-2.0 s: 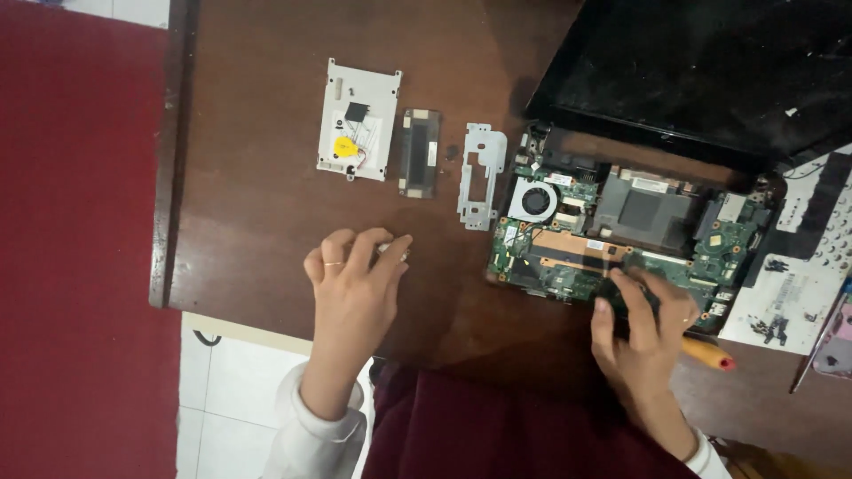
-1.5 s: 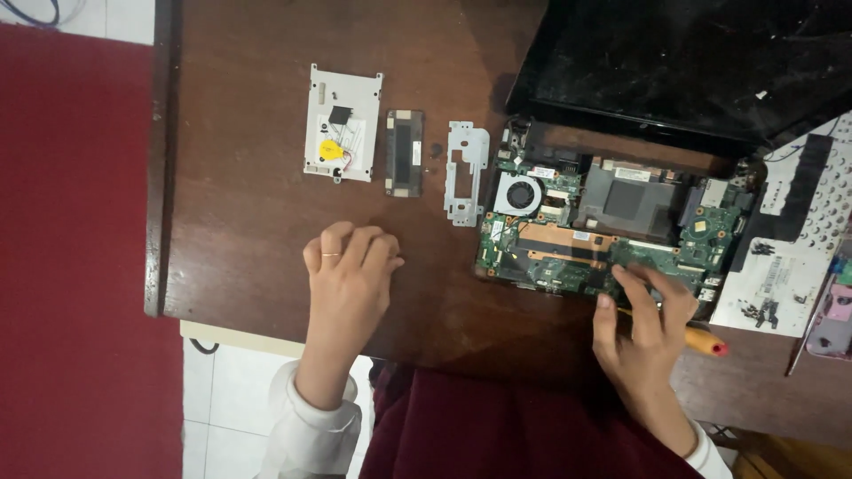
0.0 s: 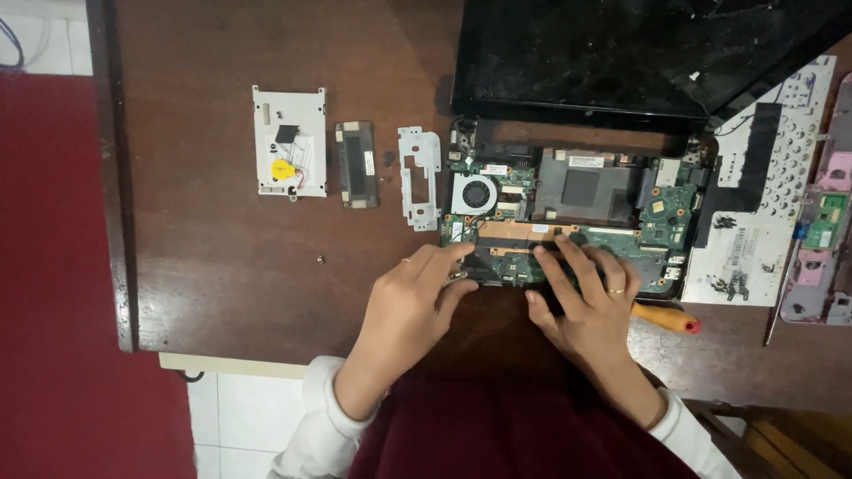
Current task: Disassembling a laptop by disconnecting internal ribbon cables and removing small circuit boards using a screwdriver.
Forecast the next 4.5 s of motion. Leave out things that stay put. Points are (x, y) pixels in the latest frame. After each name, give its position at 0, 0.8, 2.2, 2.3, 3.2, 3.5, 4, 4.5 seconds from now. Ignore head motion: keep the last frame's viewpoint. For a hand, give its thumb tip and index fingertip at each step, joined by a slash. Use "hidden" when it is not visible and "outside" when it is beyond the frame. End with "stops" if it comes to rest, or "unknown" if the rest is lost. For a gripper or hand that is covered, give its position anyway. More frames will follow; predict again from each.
small wireless card with white label: hidden (503, 307) (476, 259) stops
left hand: (474, 284)/(465, 256) (506, 322)/(511, 270) (464, 228)/(466, 228) (465, 226)/(467, 228) (466, 230)/(466, 231) (404, 258)/(393, 236) (313, 258)/(313, 260) (311, 258)/(312, 261)
right hand: (529, 290)/(535, 251) (515, 311)/(507, 293) (495, 254)/(477, 247) (495, 255)/(477, 248) (485, 259)/(481, 251) (531, 277)/(533, 255) (693, 353)/(707, 310) (678, 337)/(689, 307)

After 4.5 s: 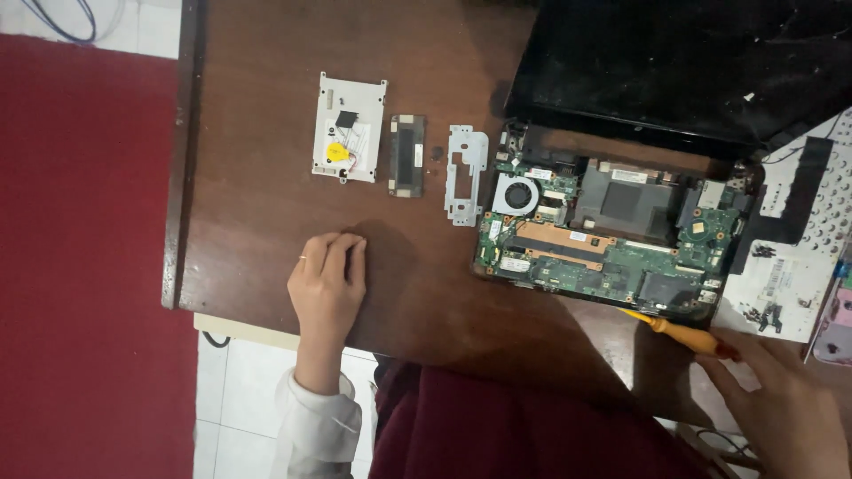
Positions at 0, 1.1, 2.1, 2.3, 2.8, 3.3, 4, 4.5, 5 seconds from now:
yellow screwdriver with red cap: (690, 337) (715, 374) (816, 430) (796, 454) (750, 436) (736, 399) (680, 306) (612, 290) (577, 294)
tiny screw: hidden hidden (585, 324) (580, 341) (574, 319) (562, 304) hidden hidden hidden
left hand: (356, 238)/(356, 241) (385, 228)/(382, 237) (575, 324)/(574, 324) (584, 334)/(582, 326) (574, 320)/(570, 313) (561, 307)/(555, 299) (539, 281)/(526, 258) (525, 271)/(518, 257) (514, 236)/(508, 230)
right hand: (706, 363)/(720, 334) (721, 408)/(736, 366) (820, 447)/outside (757, 450)/outside (726, 439)/(724, 386) (738, 396)/(744, 381) (660, 311)/(755, 291) (596, 304)/(661, 278) (567, 313)/(585, 290)

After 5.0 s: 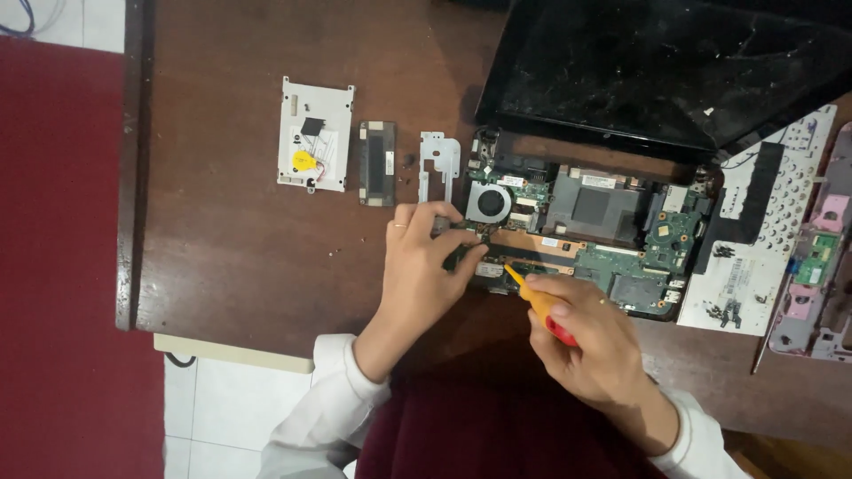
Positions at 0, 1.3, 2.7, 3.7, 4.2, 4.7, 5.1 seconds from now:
yellow screwdriver with red cap: (543, 305) (535, 293) (537, 293) (536, 288) (522, 286) (507, 284) (493, 283)
left hand: (482, 245)/(476, 239) (525, 290)/(538, 273) (526, 306)/(552, 254) (541, 303)/(537, 289) (524, 294)/(561, 288) (508, 350)/(517, 272) (370, 258)/(363, 243)
right hand: (534, 322)/(549, 303) (476, 281)/(578, 321) (519, 308)/(609, 324) (503, 307)/(595, 322) (597, 330)/(521, 284) (553, 313)/(517, 296) (487, 293)/(479, 298)

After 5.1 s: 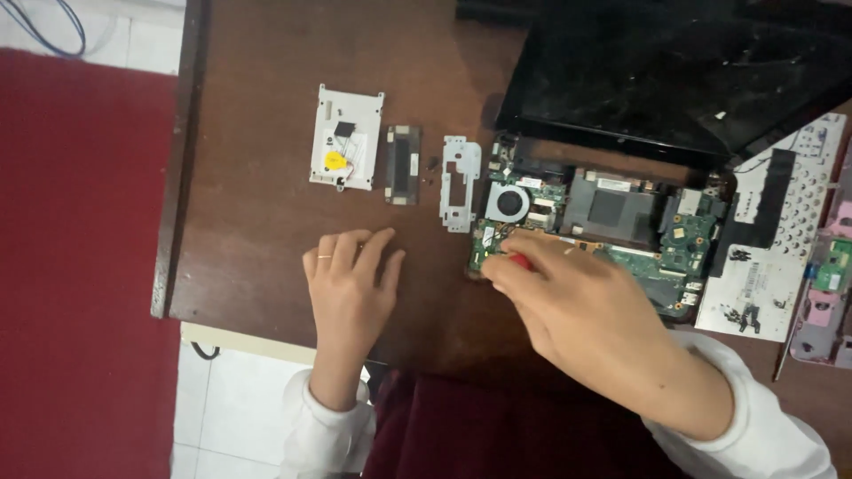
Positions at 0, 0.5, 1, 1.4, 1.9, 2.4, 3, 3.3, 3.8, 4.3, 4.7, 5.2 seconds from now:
yellow screwdriver with red cap: (516, 262) (513, 265) (564, 285) (573, 290) (573, 285) (575, 287) (689, 332) (693, 340) (684, 343) (686, 339) (674, 354) (658, 355)
tiny screw: hidden hidden hidden hidden hidden hidden (528, 284) (531, 282) (529, 274) (530, 281) (512, 272) (511, 267)
left hand: (395, 248)/(390, 232) (383, 233)/(384, 235) (382, 233)/(385, 237) (393, 242)/(398, 239) (385, 232)/(385, 239) (425, 228)/(417, 236) (522, 265)/(521, 282) (522, 266)/(523, 283) (525, 262)/(516, 277) (527, 282)/(517, 272) (507, 253)/(508, 269) (503, 252)/(506, 269)
right hand: (511, 272)/(503, 276) (511, 274)/(497, 278) (567, 307)/(566, 313) (564, 315)/(570, 300) (576, 309)/(577, 295) (587, 319)/(586, 294) (679, 345)/(745, 350) (681, 351)/(753, 362) (666, 348)/(734, 359) (668, 332)/(752, 346) (644, 350)/(742, 373) (642, 342)/(614, 331)

